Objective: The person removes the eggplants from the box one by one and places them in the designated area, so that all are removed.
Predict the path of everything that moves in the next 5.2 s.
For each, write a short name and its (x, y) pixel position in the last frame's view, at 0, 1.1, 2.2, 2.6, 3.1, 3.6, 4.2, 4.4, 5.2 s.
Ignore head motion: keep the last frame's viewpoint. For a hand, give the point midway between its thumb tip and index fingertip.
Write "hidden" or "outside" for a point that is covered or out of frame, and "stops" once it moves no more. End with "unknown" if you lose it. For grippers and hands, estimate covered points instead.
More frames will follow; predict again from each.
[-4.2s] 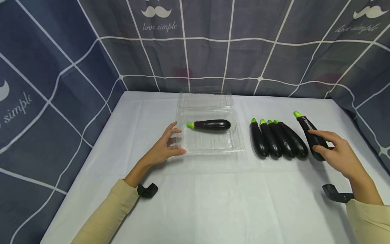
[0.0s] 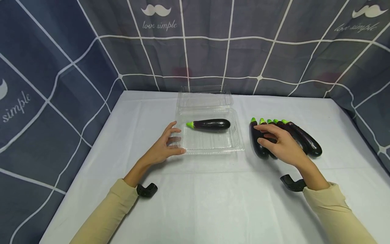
dark purple eggplant with green stem: (210, 124) (210, 124) (208, 126) (208, 130) (208, 130) (207, 129) (209, 127) (210, 126) (222, 128)
right hand: (256, 134) (214, 125) (208, 127) (210, 129) (208, 131) (207, 131) (208, 128) (210, 128) (221, 130)

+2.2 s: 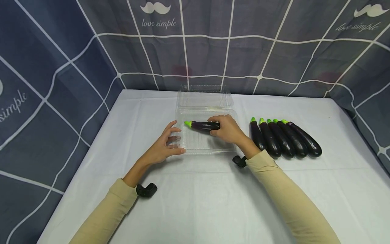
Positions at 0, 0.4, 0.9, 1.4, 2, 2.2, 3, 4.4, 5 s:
dark purple eggplant with green stem: (208, 126) (207, 130) (207, 130) (206, 129) (208, 127) (210, 126) (221, 128) (255, 134) (277, 136)
right hand: (208, 127) (209, 129) (208, 131) (207, 131) (208, 128) (210, 128) (221, 130) (254, 139) (277, 141)

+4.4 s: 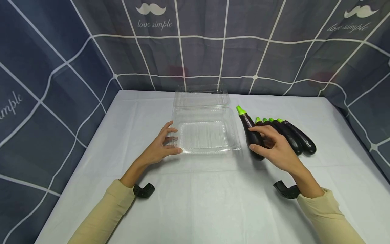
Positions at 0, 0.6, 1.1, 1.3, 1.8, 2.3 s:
dark purple eggplant with green stem: (251, 133) (273, 135) (296, 134) (303, 133) (313, 128) (313, 128)
right hand: (250, 138) (272, 139) (298, 138) (304, 136) (315, 129) (314, 127)

